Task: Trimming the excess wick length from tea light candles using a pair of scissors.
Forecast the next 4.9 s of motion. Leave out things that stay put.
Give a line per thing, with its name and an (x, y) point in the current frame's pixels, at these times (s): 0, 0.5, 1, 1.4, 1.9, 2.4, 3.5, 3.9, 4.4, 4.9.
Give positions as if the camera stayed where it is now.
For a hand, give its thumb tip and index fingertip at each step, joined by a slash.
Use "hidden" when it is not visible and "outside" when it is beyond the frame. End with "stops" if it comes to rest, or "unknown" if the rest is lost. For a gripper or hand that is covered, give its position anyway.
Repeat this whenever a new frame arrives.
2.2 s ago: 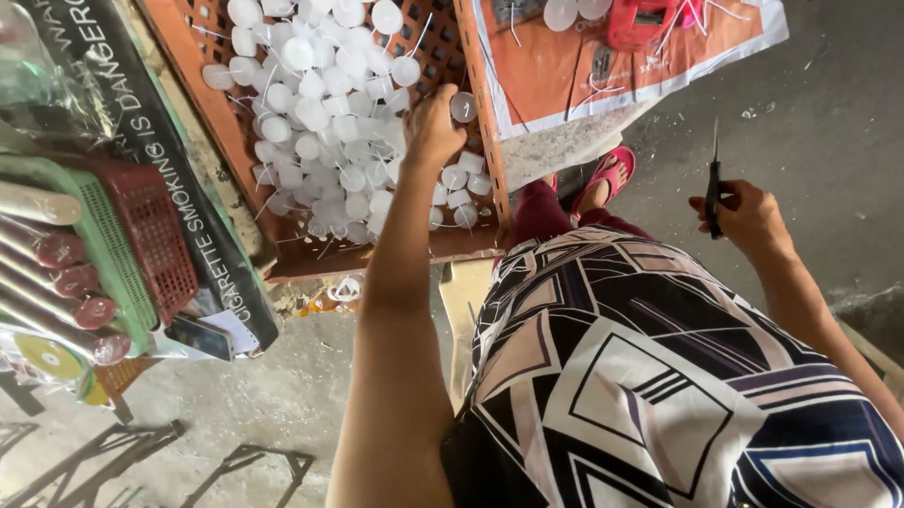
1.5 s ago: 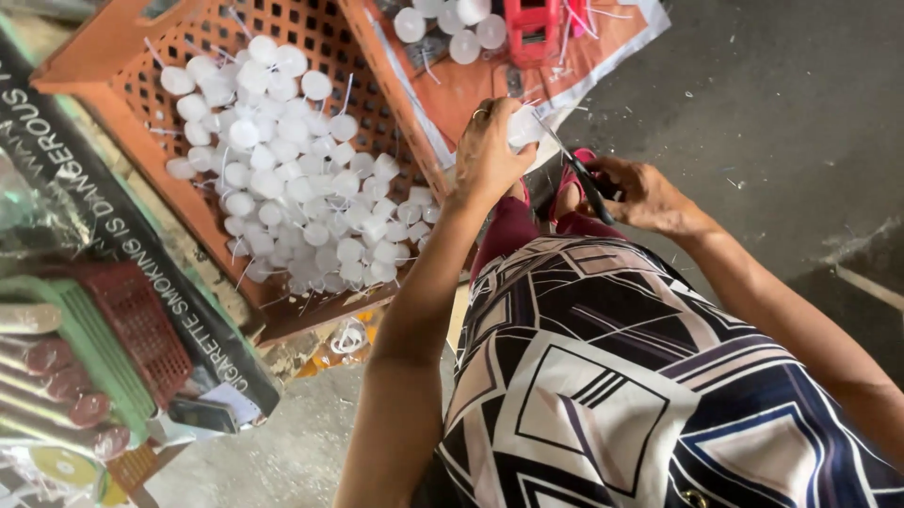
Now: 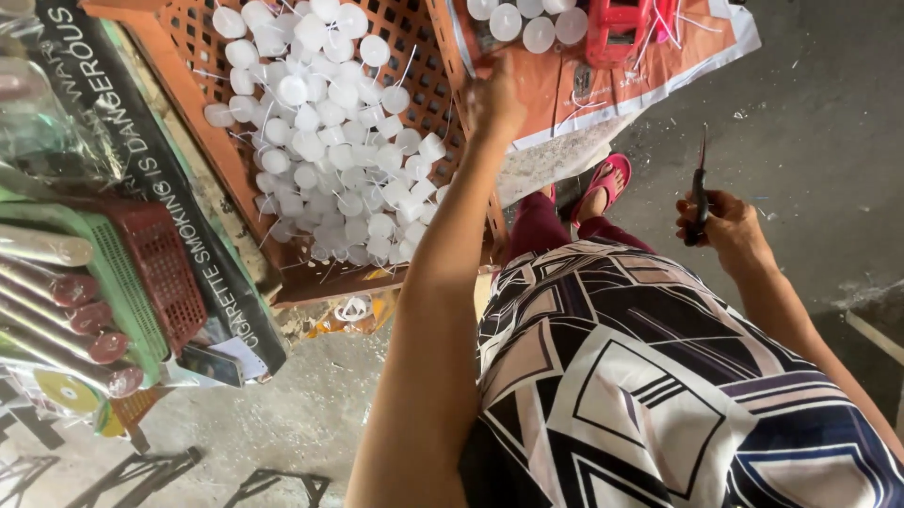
black-handled scissors: (699, 190) (705, 183) (709, 190) (703, 181) (654, 191) (694, 178) (720, 188) (703, 185) (678, 179) (676, 181)
white tea light candle: (394, 99) (394, 99) (394, 99) (398, 94) (547, 86) (656, 128) hidden hidden hidden hidden
white tea light candle: (374, 51) (374, 51) (374, 51) (374, 51) (374, 51) (374, 51) (374, 51) (344, 14) (488, 46) (638, 119)
left hand: (498, 105)/(497, 53) (574, 159)/(596, 101) (404, 117)/(394, 107) (417, 92)/(380, 85) (562, 91)/(541, 69) (658, 140)/(651, 106) (354, 67)/(354, 53) (379, 50)/(371, 39) (478, 44)/(490, 35) (646, 104)/(636, 111)
right hand: (688, 206)/(687, 199) (693, 196)/(694, 191) (694, 203)/(694, 199) (692, 199)/(693, 190) (648, 228)/(647, 198) (682, 212)/(678, 188) (700, 197)/(700, 197) (685, 202)/(687, 197) (663, 195)/(672, 179) (657, 220)/(666, 180)

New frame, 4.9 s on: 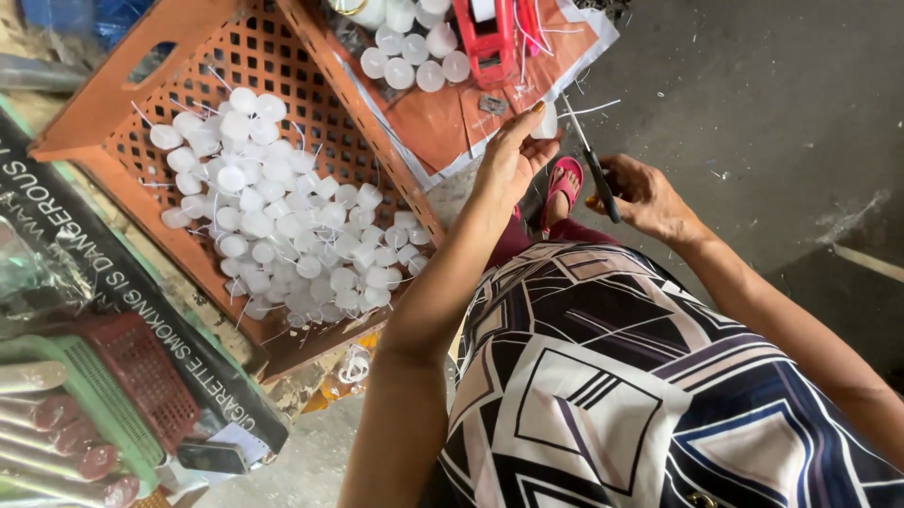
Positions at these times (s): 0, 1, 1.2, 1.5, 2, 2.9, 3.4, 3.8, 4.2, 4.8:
black-handled scissors: (593, 164) (670, 160) (651, 170) (656, 163) (630, 154) (622, 164) (687, 164) (643, 158) (633, 154) (571, 159)
white tea light candle: (271, 109) (271, 109) (271, 109) (290, 104) (331, 94) (580, 118) (447, 96) hidden hidden hidden
left hand: (542, 105)/(540, 113) (375, 41)/(353, 37) (321, 116)/(317, 103) (289, 103)/(282, 88) (352, 106)/(331, 71) (587, 111)/(572, 115) (449, 76)/(454, 81) (316, 107)/(309, 94) (254, 137)/(239, 109) (420, 95)/(435, 85)
right hand: (586, 203)/(587, 166) (657, 166)/(660, 176) (641, 178)/(639, 184) (642, 179)/(640, 178) (619, 171)/(619, 168) (613, 203)/(613, 174) (671, 174)/(668, 176) (632, 171)/(632, 175) (620, 170)/(621, 171) (576, 192)/(571, 162)

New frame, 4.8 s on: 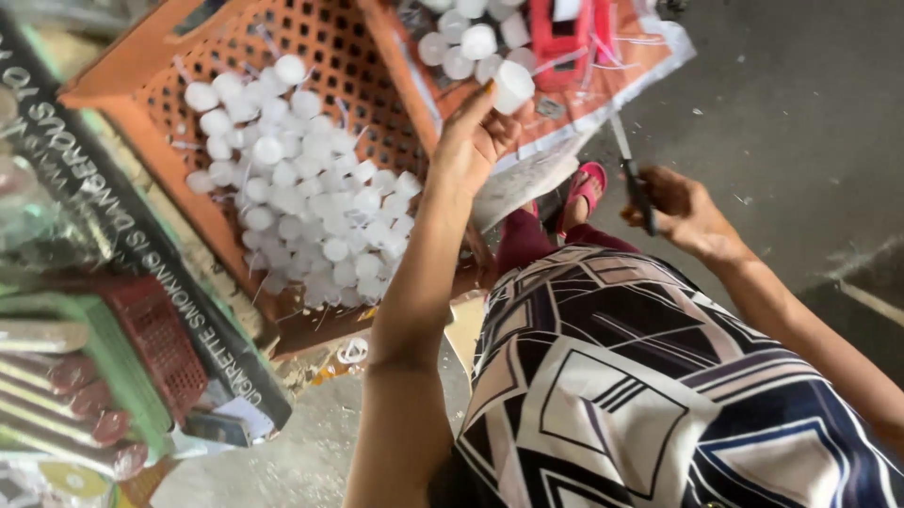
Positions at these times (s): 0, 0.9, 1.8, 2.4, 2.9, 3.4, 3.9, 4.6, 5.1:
black-handled scissors: (633, 176) (734, 190) (665, 173) (664, 173) (663, 183) (743, 178) (712, 172) (671, 172) (639, 188)
white tea light candle: (511, 87) (549, 73) (483, 40) stops
white tea light candle: (290, 71) (290, 71) (300, 63) (374, 64) (616, 135) (608, 142) hidden hidden hidden
white tea light candle: hidden hidden hidden (310, 107) (310, 107) (310, 107) (310, 107) (311, 98) (490, 104)
left hand: (493, 92)/(507, 83) (544, 70)/(548, 72) (307, 69)/(290, 57) (361, 62)/(368, 48) (606, 117)/(606, 126) (596, 132)/(600, 136) (482, 71)/(493, 82) (327, 105)/(298, 99) (511, 114)/(486, 92)
right hand: (637, 212)/(630, 178) (713, 201)/(712, 199) (650, 188)/(651, 187) (653, 197)/(652, 185) (656, 227)/(651, 182) (727, 197)/(723, 189) (697, 190)/(697, 186) (657, 192)/(660, 185) (646, 224)/(635, 200)

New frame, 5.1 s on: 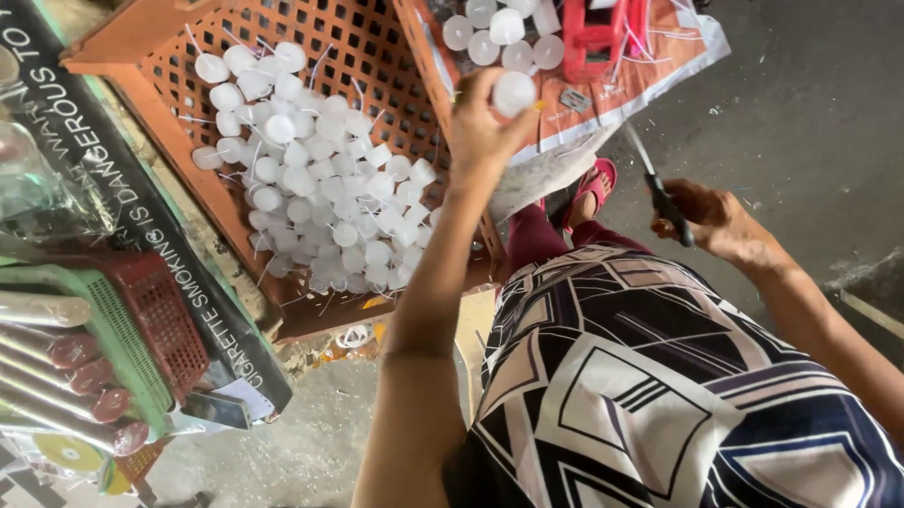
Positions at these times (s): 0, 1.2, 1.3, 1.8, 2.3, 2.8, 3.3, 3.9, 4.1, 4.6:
black-handled scissors: (657, 188) (748, 187) (730, 183) (701, 182) (689, 179) (699, 111) (768, 134) (829, 166) (801, 175) (763, 192)
white tea light candle: (513, 93) (479, 41) (474, 15) (480, 5) stops
white tea light candle: (288, 58) (288, 58) (288, 58) (288, 58) (285, 42) (629, 129) (718, 163) (731, 188) (734, 192) (673, 174)
left hand: (533, 104)/(509, 80) (500, 51)/(470, 26) (493, 31)/(461, 17) (300, 73)/(278, 66) (309, 47)/(272, 38) (629, 150)/(629, 105) (697, 180)/(734, 139) (721, 211)/(744, 167) (720, 215)/(745, 172) (672, 192)/(675, 151)
right hand: (662, 225)/(651, 199) (733, 200)/(728, 200) (716, 197)/(713, 195) (683, 195)/(684, 194) (676, 195)/(676, 190) (657, 160)/(669, 129) (724, 174)/(730, 154) (778, 182)/(798, 169) (772, 196)/(764, 180) (726, 222)/(758, 197)

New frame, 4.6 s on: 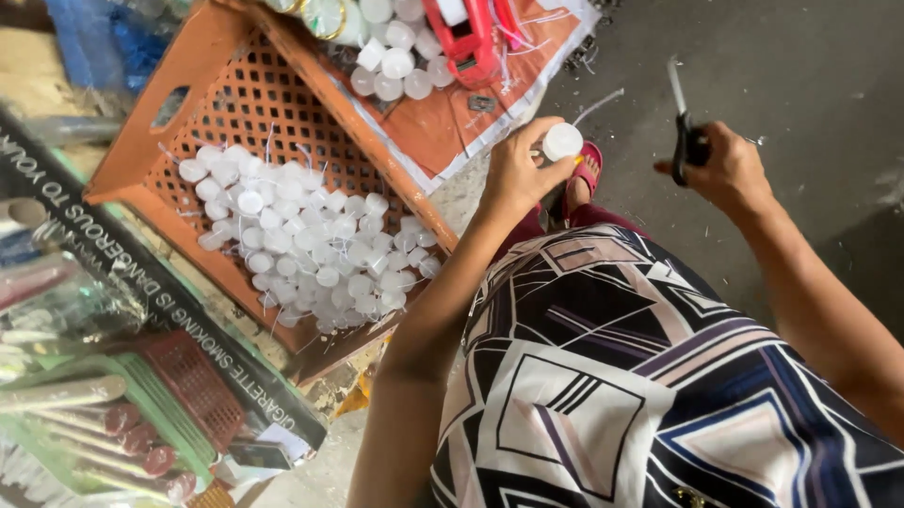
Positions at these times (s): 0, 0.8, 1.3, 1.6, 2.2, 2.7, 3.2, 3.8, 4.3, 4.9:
black-handled scissors: (682, 130) (602, 172) (621, 155) (617, 165) (529, 203) (448, 198) (577, 214) (570, 177) (533, 186) (441, 193)
white tea light candle: (562, 141) (505, 149) hidden hidden hidden hidden hidden hidden hidden hidden
white tea light candle: hidden hidden hidden hidden (272, 191) (405, 183) (473, 176) (384, 127) stops
white tea light candle: hidden hidden hidden hidden hidden hidden hidden hidden (312, 167) (411, 164)
left hand: (569, 158)/(561, 120) (515, 165)/(505, 123) (386, 60)/(369, 49) (314, 180)/(302, 167) (304, 182)/(276, 187) (437, 187)/(408, 164) (490, 187)/(472, 163) (314, 165)/(299, 153) (326, 173)/(302, 167) (422, 177)/(399, 159)
right hand: (654, 169)/(685, 135) (601, 201)/(599, 181) (618, 191)/(630, 166) (636, 194)/(631, 170) (534, 232)/(532, 202) (457, 237)/(453, 200) (581, 239)/(581, 225) (570, 199)/(575, 187) (534, 213)/(539, 192) (449, 225)/(448, 190)

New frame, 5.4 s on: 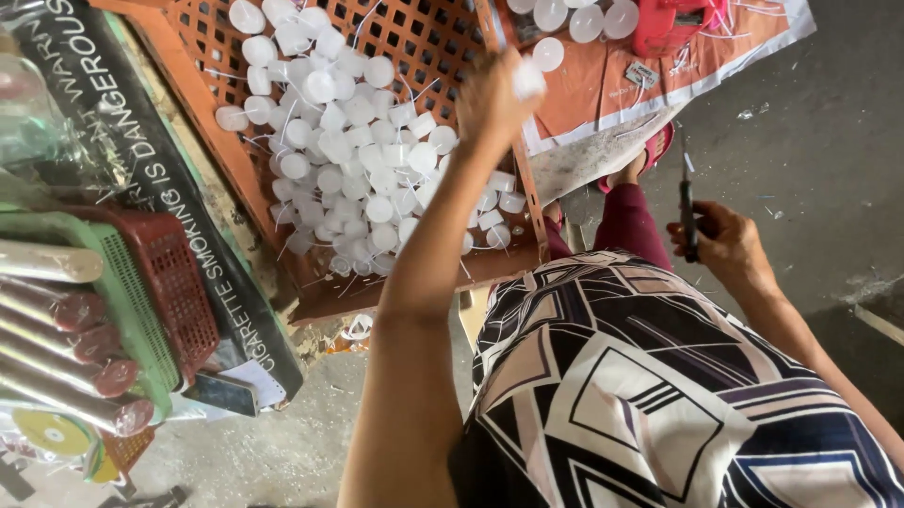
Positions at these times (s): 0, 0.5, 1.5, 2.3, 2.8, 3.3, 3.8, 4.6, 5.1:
black-handled scissors: (686, 200) (686, 207) (635, 193) (727, 215) (716, 219) (682, 207) (640, 181) (700, 206) (677, 207)
white tea light candle: (379, 71) (382, 67) (595, 137) hidden hidden hidden hidden hidden hidden
white tea light candle: hidden hidden hidden hidden hidden (461, 91) (592, 139) hidden hidden
left hand: (538, 95)/(517, 64) (394, 88)/(377, 45) (593, 154)/(580, 126) outside/(468, 19) (367, 120)/(380, 91) (474, 112)/(459, 83) (595, 164)/(597, 122) (453, 5)/outside (398, 118)/(397, 114)
right hand: (678, 228)/(680, 209) (680, 234)/(684, 218) (636, 236)/(630, 192) (716, 228)/(712, 225) (711, 233)/(708, 228) (677, 243)/(680, 206) (625, 218)/(631, 176) (693, 232)/(696, 216) (675, 230)/(677, 213)

